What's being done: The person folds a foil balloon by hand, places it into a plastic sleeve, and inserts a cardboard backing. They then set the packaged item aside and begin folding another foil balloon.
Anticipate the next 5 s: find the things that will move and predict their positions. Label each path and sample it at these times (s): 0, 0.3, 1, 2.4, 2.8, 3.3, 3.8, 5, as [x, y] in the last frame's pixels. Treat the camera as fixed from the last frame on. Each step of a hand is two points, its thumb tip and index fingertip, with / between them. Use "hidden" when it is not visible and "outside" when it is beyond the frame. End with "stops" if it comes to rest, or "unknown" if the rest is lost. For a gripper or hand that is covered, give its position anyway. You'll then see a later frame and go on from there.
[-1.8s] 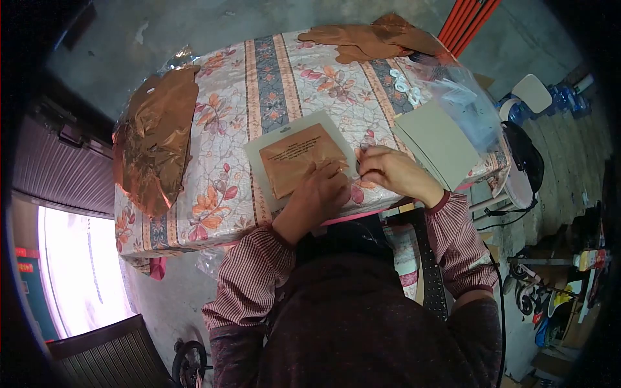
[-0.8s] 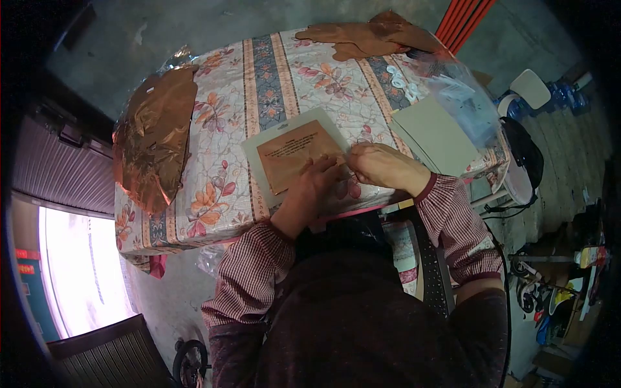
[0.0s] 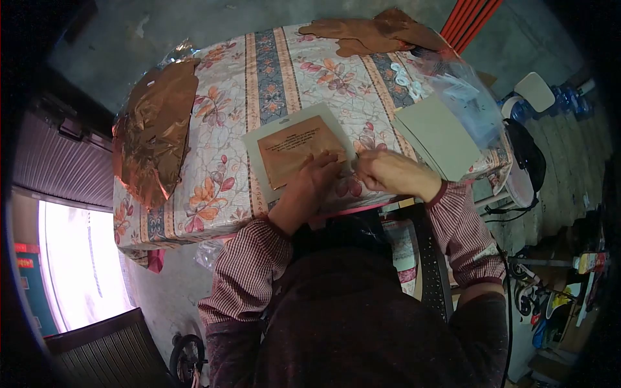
folded copper foil balloon in plastic sleeve with cardboard backing: [300, 154] [300, 154] [299, 154] [298, 156] [296, 154] [295, 153] [292, 150] [298, 138]
left hand: [333, 181]/[339, 164] [335, 184]/[340, 165] [334, 184]/[340, 162] [336, 194]/[339, 169] [326, 182]/[335, 166] [328, 184]/[335, 161] [335, 197]/[336, 157] [323, 162]/[324, 152]
right hand: [370, 181]/[368, 175] [369, 191]/[367, 185] [365, 171]/[366, 165] [362, 183]/[361, 177] [367, 185]/[360, 181] [360, 174]/[360, 167] [397, 259]/[400, 257] [403, 89]/[405, 85]

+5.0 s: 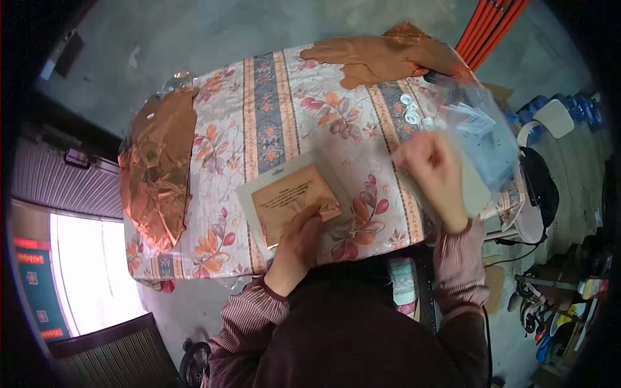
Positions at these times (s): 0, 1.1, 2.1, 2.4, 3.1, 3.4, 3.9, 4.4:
left hand: [319, 227]/[320, 217] [329, 226]/[328, 223] [337, 243]/[337, 224] [343, 246]/[339, 220] [337, 245]/[331, 222] [329, 234]/[330, 223] [335, 246]/[334, 226] [322, 267]/[323, 241]
right hand: [408, 153]/[411, 146] [355, 223]/[359, 221] [332, 187]/[340, 179] [334, 175]/[342, 173] [359, 220]/[358, 208] [359, 219]/[359, 208] [363, 214]/[359, 201] [352, 220]/[332, 199]

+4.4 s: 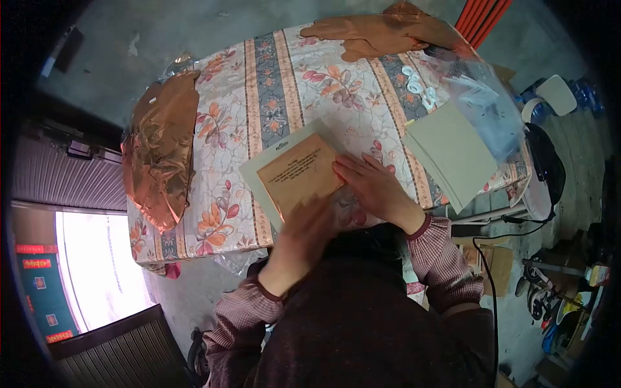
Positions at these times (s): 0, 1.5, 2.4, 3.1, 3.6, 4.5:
folded copper foil balloon in plastic sleeve with cardboard backing: [302, 176] [312, 190] [306, 189] [341, 219] [363, 210] [355, 202]
left hand: [329, 235]/[330, 205] [291, 240]/[295, 232] [287, 242]/[298, 226] [302, 271]/[292, 248] [292, 222]/[286, 219] [296, 218]/[293, 215]
right hand: [359, 187]/[337, 164] [373, 208]/[379, 202] [352, 232]/[344, 206] [383, 234]/[383, 224] [396, 201]/[398, 191] [388, 198]/[393, 193]

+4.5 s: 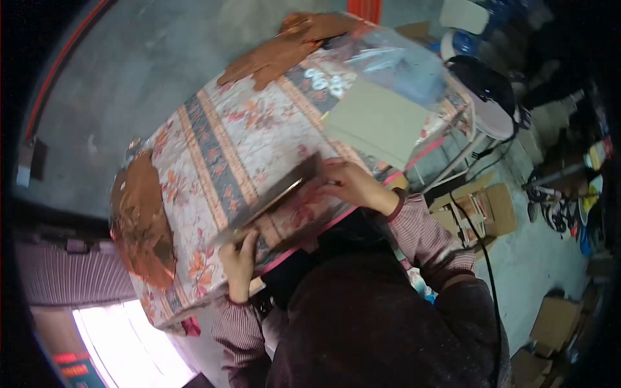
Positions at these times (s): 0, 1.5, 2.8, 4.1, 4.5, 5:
folded copper foil balloon in plastic sleeve with cardboard backing: [275, 199] [474, 217] stops
copper number 4 foil balloon: [142, 219] [142, 219] [137, 220] [227, 192] [237, 175] [243, 173]
left hand: [251, 235]/[249, 234] [273, 257]/[272, 244] [163, 247]/[160, 250] [235, 224]/[225, 207] [237, 226]/[220, 195] [231, 227]/[222, 197]
right hand: [321, 187]/[324, 180] [427, 239]/[431, 230] [214, 207]/[214, 207] [244, 155]/[252, 123] [267, 196]/[262, 173] [404, 169]/[395, 172]

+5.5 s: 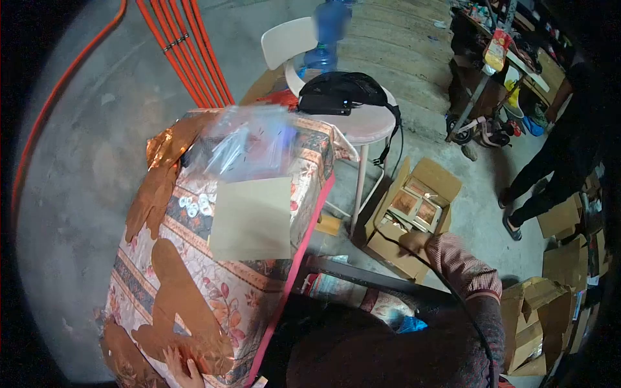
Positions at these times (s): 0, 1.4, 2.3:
left hand: [188, 360]/[177, 350] [199, 374]/[190, 370] [200, 375]/[190, 370]
right hand: [398, 254]/[405, 254] [313, 140]/[308, 131] [301, 149]/[296, 113]

